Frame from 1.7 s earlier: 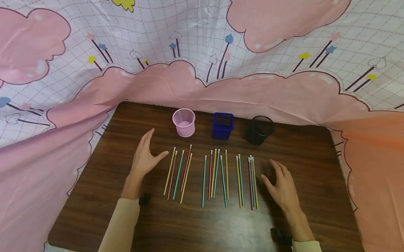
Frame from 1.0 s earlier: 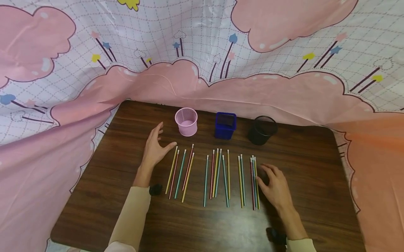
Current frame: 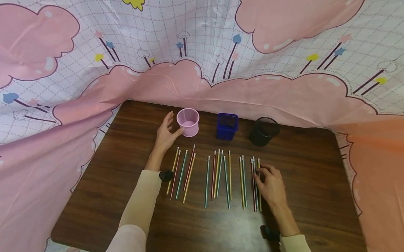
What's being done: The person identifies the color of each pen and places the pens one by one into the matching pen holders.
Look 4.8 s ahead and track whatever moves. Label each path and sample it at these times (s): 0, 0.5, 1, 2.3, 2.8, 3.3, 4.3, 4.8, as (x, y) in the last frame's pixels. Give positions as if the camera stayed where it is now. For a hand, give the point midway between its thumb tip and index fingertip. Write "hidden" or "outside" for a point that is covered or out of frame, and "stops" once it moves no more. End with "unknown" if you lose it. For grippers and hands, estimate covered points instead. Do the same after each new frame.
teal pencil: (256, 183) (255, 181) (253, 174) (254, 169) (248, 161) (244, 154) (239, 143) (235, 137)
right hand: (258, 172) (257, 172) (257, 171) (258, 165) (254, 155) (250, 150) (245, 140) (241, 134)

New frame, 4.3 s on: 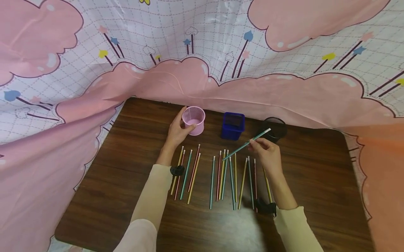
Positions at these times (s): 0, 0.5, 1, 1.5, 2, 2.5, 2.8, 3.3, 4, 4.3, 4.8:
teal pencil: (246, 144) (242, 138) (238, 132) (234, 124) (228, 117) (225, 113) (221, 110) (217, 111) (210, 113) (202, 115) (202, 115)
right hand: (252, 141) (249, 135) (245, 129) (241, 122) (235, 115) (233, 110) (229, 107) (224, 108) (217, 109) (221, 108) (227, 114)

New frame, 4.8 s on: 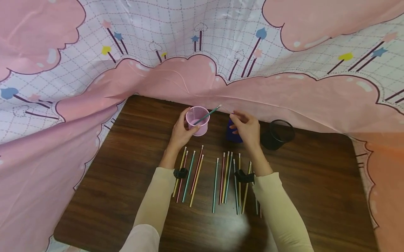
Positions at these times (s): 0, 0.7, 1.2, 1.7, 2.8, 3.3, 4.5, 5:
right hand: (234, 114) (243, 122) (248, 131) (253, 137) (259, 153) (261, 160) (256, 165) (257, 167)

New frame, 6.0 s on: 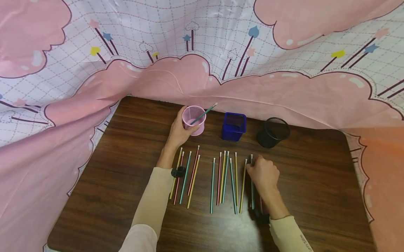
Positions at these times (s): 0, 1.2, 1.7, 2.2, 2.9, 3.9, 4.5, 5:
teal pencil: (252, 182) (245, 176) (240, 167) (237, 162) (231, 150) (228, 134) (226, 127) (223, 122)
right hand: (255, 166) (252, 157) (253, 154) (251, 149) (248, 141) (245, 127) (242, 120) (239, 115)

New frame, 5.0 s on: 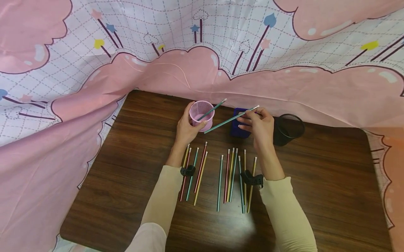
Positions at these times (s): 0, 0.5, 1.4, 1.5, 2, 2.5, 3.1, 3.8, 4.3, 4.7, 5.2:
teal pencil: (232, 119) (229, 112) (223, 108) (222, 108) (213, 113) stops
right hand: (249, 112) (248, 105) (240, 102) (239, 103) (235, 102) (239, 108) (243, 120) (246, 132) (247, 138) (249, 143) (247, 151)

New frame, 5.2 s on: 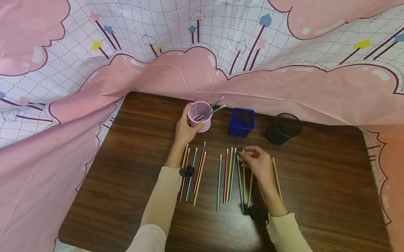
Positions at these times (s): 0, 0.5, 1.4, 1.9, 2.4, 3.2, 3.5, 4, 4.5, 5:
teal pencil: (240, 184) (240, 184) (239, 185) (240, 184) (239, 169) (236, 147) (234, 144) (232, 130) (231, 123) (229, 113)
right hand: (245, 151) (244, 155) (240, 160) (241, 161) (248, 145) (249, 125) (249, 122) (250, 112) (250, 105) (250, 97)

